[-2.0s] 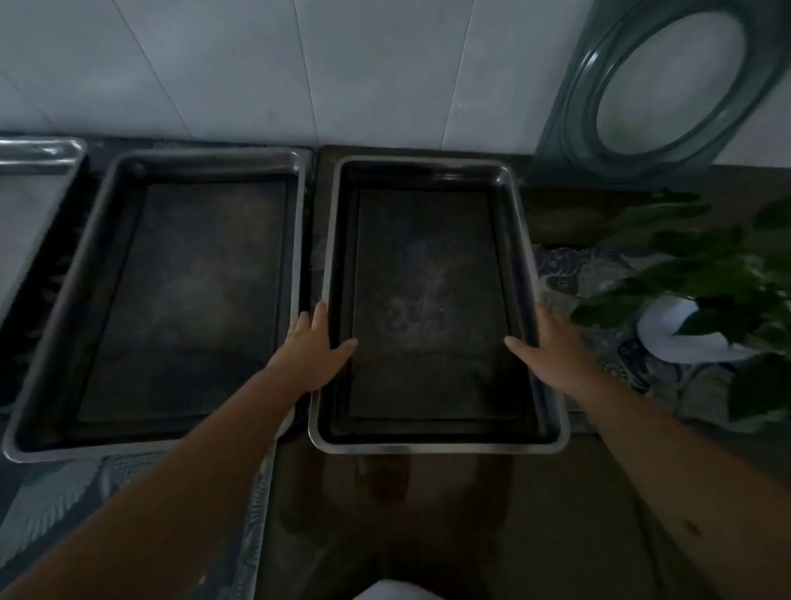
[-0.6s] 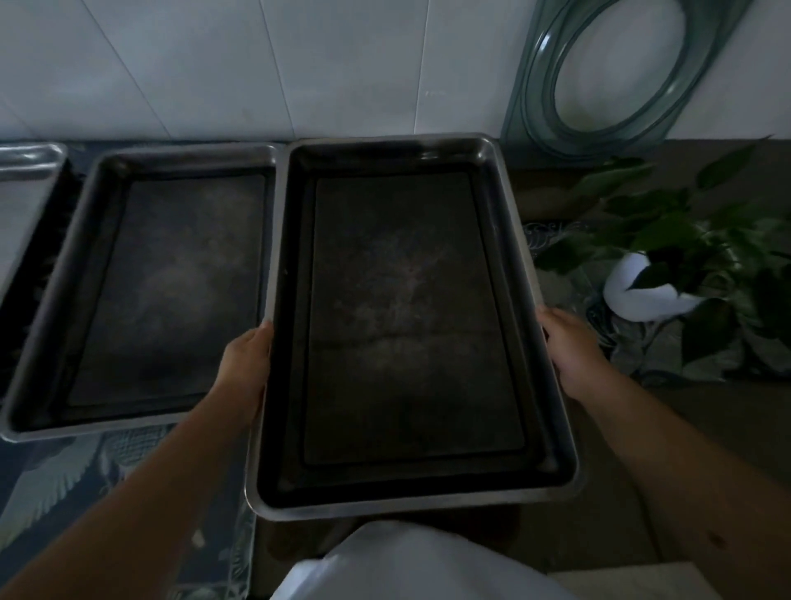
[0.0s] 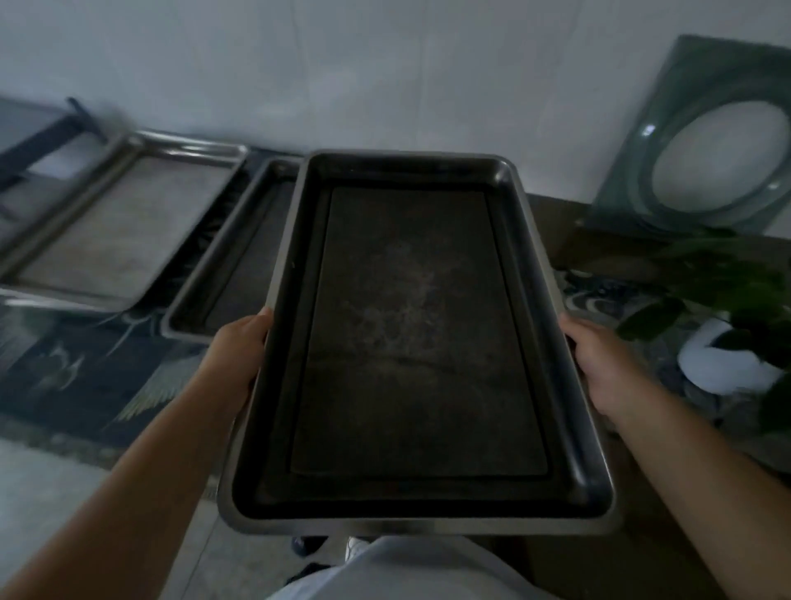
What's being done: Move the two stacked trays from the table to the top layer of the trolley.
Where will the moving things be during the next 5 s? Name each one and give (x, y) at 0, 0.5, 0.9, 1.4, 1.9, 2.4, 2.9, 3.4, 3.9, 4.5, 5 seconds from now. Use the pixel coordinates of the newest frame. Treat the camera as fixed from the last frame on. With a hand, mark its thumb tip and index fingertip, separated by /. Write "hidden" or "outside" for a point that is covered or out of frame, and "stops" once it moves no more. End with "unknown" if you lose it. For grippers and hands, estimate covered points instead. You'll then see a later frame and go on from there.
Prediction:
stack of dark metal trays: (414, 315) (267, 410) (48, 552) outside outside outside outside outside outside outside outside
left hand: (272, 308)/(291, 330) (20, 574)/(71, 597) outside outside outside outside outside outside outside outside outside
right hand: (556, 310)/(538, 321) (402, 335)/(398, 352) (189, 397)/(189, 424) outside outside outside outside outside outside outside outside

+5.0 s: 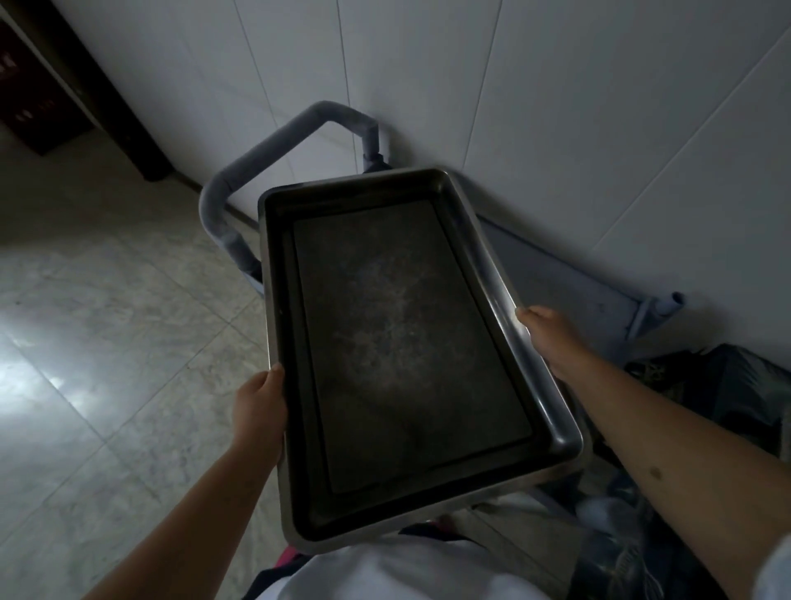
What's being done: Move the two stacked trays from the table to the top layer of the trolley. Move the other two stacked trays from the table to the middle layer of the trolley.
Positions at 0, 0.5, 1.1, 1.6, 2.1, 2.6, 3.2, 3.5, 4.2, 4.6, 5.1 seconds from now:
stack of dark metal trays: (395, 336) (396, 326) (405, 317) (428, 303) (445, 289) (448, 284) (478, 281) stops
left hand: (280, 366)/(298, 387) (298, 361)/(314, 373) (334, 372)/(349, 379) (390, 377)/(408, 384) (449, 379)/(451, 394) (451, 381)/(439, 404) (387, 418)/(399, 337) (381, 432)/(412, 353) outside unknown
right hand: (517, 310)/(515, 327) (530, 311)/(528, 334) (592, 377)/(589, 386) (588, 375)/(577, 378) (611, 332)/(607, 345) (601, 343)/(618, 355) (431, 448)/(504, 402) (434, 483)/(528, 473) outside unknown

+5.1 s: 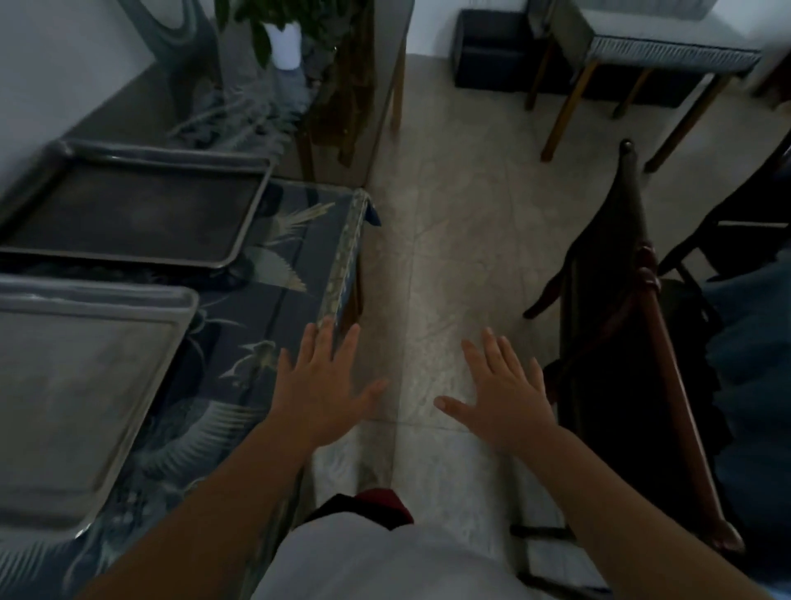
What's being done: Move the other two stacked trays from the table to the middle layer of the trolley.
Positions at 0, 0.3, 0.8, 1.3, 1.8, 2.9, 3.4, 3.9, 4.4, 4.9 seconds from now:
stack of dark metal trays: (136, 208) (136, 208) (136, 208) (136, 208) (136, 208) (147, 204) (179, 186) (187, 238) (341, 449) outside
left hand: (384, 377)/(351, 319) (388, 286)/(360, 250) (358, 210)/(315, 204) (271, 195)/(223, 215) (213, 208)/(170, 229) (130, 257)/(157, 262) (169, 243)/(200, 245) (233, 294)/(256, 297) (509, 491)/(489, 476) outside
right hand: (437, 394)/(468, 333) (438, 305)/(465, 269) (403, 203)/(399, 184) (296, 176)/(278, 165) (244, 168)/(224, 160) (198, 156)/(199, 164) (221, 136)/(224, 143) (207, 166)/(209, 170) (249, 341)/(265, 339) (299, 582)/(316, 570)

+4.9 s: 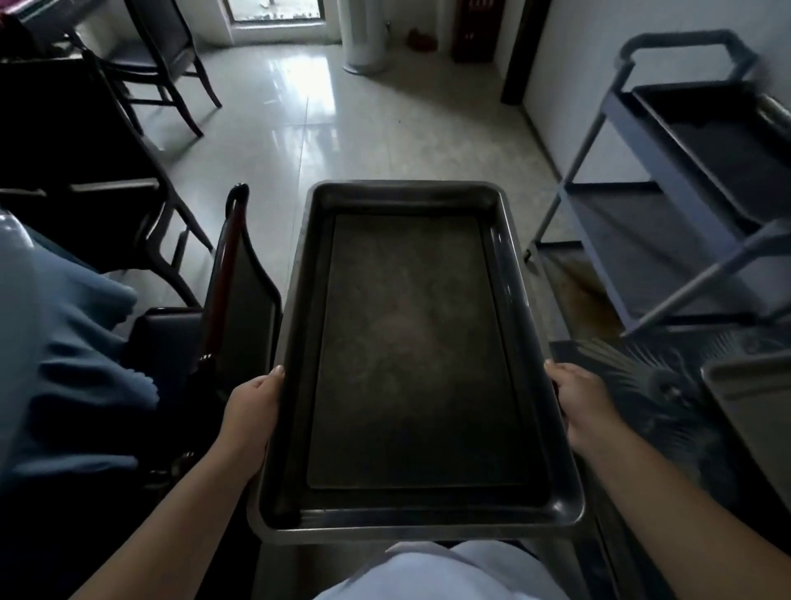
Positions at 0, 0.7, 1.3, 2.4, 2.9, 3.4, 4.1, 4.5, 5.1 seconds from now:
stack of dark metal trays: (412, 344) (433, 216) (497, 211) (589, 242) (593, 244) (603, 249) (605, 245) (611, 241) (626, 242)
left hand: (283, 366)/(301, 392) (343, 206)/(352, 225) (439, 157)/(427, 174) (548, 192)/(534, 200) (555, 196)/(547, 205) (560, 203)/(556, 214) (559, 211)/(559, 221) (564, 228)/(563, 236) (599, 251)/(600, 254)
right hand: (540, 363)/(530, 373) (520, 227)/(516, 235) (544, 249)/(535, 252) (614, 268)/(606, 271) (626, 272)/(617, 272) (642, 276)/(634, 278) (587, 281)/(592, 301) (613, 289)/(609, 285) (611, 291)/(608, 292)

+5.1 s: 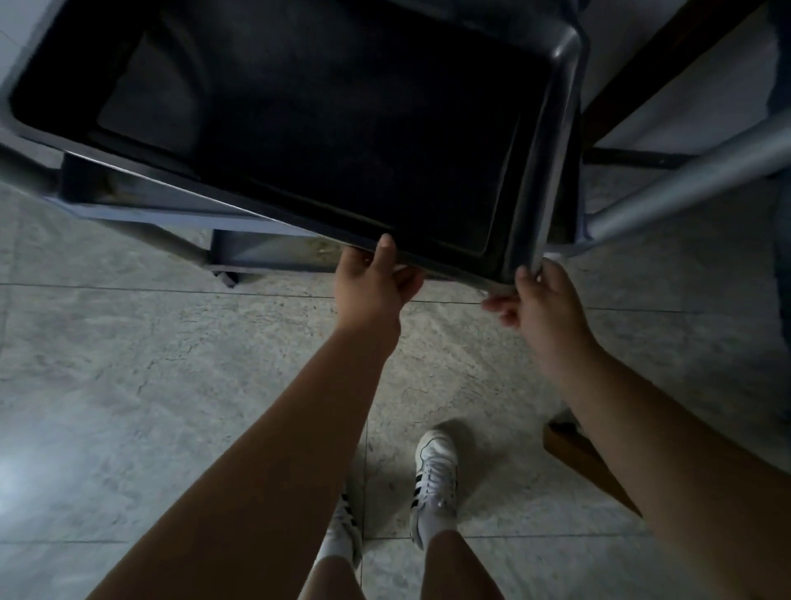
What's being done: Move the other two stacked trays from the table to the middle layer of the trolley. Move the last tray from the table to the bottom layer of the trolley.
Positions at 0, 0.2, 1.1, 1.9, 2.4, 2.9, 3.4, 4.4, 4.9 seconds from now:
stack of dark metal trays: (315, 118) (330, 100) (325, 98) (365, 120) stops
left hand: (389, 239)/(395, 239) (365, 212)/(369, 217) (373, 187)/(364, 200) unknown
right hand: (518, 269)/(511, 271) (545, 227)/(539, 225) (541, 205)/(534, 220) unknown

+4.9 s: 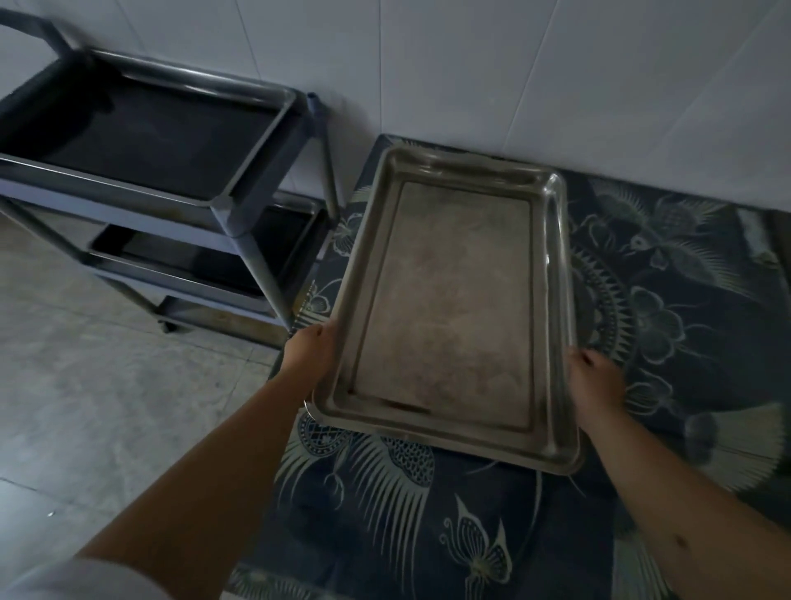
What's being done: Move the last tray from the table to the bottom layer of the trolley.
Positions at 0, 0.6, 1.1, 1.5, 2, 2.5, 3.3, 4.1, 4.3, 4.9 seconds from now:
shiny silver metal tray: (455, 303) (407, 336) (241, 377) outside outside outside outside outside outside outside
left hand: (328, 319)/(331, 343) (247, 382)/(253, 418) outside/(26, 573) outside outside outside outside outside outside outside
right hand: (572, 348)/(563, 365) (550, 382)/(541, 406) (420, 395)/(423, 429) (151, 493)/(156, 519) outside outside outside outside outside outside

